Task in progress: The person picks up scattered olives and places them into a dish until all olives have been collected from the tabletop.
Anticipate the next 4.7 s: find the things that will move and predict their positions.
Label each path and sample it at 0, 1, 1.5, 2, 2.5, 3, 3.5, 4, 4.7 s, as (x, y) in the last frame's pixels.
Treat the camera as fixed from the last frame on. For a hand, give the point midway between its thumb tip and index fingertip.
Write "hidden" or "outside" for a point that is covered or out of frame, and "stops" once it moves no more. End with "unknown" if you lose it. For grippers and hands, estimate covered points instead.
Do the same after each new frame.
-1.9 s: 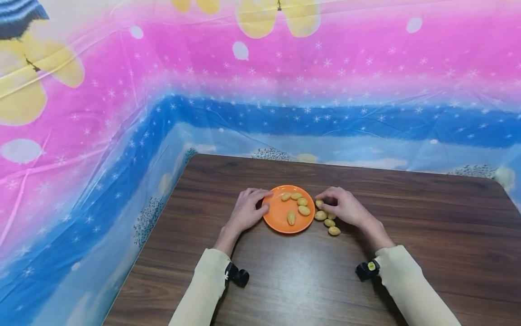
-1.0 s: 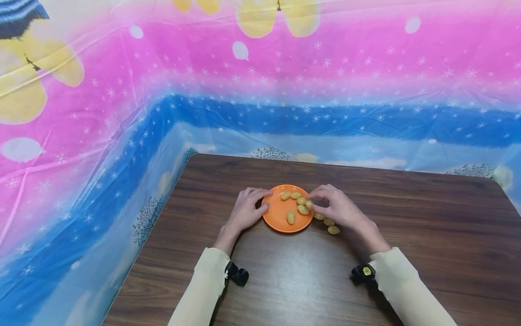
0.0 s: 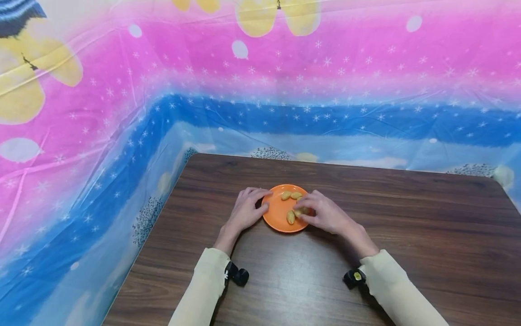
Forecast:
yellow-green olive: (320, 215) (320, 215) (320, 215) (319, 215) (320, 214) (317, 209) (309, 205) (304, 204) (296, 201)
right hand: (289, 211) (303, 208) (308, 211) (309, 213) (310, 211) (307, 207) (300, 203) (296, 203) (287, 200)

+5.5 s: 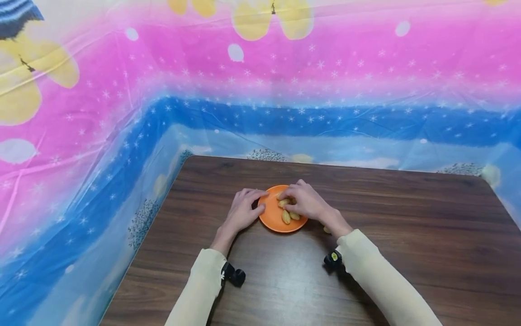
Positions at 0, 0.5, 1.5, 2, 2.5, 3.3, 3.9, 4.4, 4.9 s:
yellow-green olive: hidden hidden hidden (327, 214) (327, 214) (317, 209) (301, 206) (294, 206) (288, 207)
right hand: (275, 202) (284, 199) (310, 204) (317, 207) (319, 210) (309, 205) (296, 203) (287, 203) (281, 204)

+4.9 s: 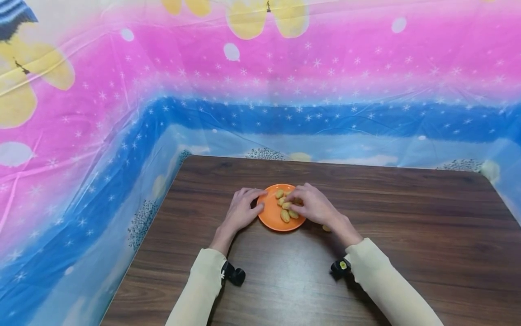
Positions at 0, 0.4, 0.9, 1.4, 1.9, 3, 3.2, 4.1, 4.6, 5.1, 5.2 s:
yellow-green olive: hidden hidden hidden hidden hidden (324, 218) (324, 218) (315, 214) (296, 207) (284, 210) (282, 211)
right hand: (280, 203) (279, 203) (289, 203) (301, 206) (309, 210) (317, 213) (318, 213) (308, 209) (292, 207) (278, 206) (276, 206)

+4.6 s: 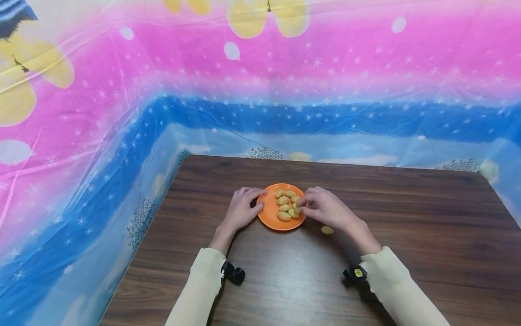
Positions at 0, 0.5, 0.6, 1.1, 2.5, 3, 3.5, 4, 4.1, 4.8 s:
yellow-green olive: (296, 206) (284, 210) (281, 210) (274, 213) stops
yellow-green olive: (327, 230) (327, 230) (327, 230) (327, 230) (327, 230) (327, 230) (327, 230) (327, 230) (326, 230) (314, 223)
right hand: (292, 206) (278, 205) (276, 206) (268, 209) (296, 210) (305, 216) (312, 223) (316, 227) (315, 227) (304, 222)

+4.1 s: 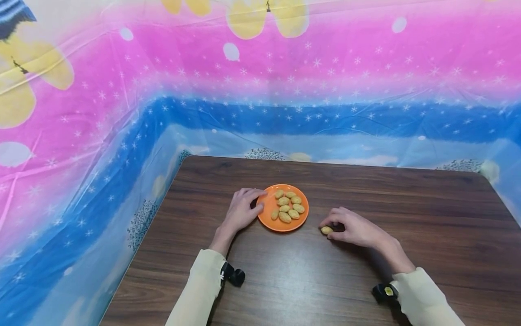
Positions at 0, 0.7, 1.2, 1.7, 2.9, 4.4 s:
yellow-green olive: (326, 231) (314, 224) (302, 217) (288, 207) (271, 201) (272, 208)
right hand: (315, 227) (304, 222) (291, 216) (279, 207) (263, 200) (294, 197)

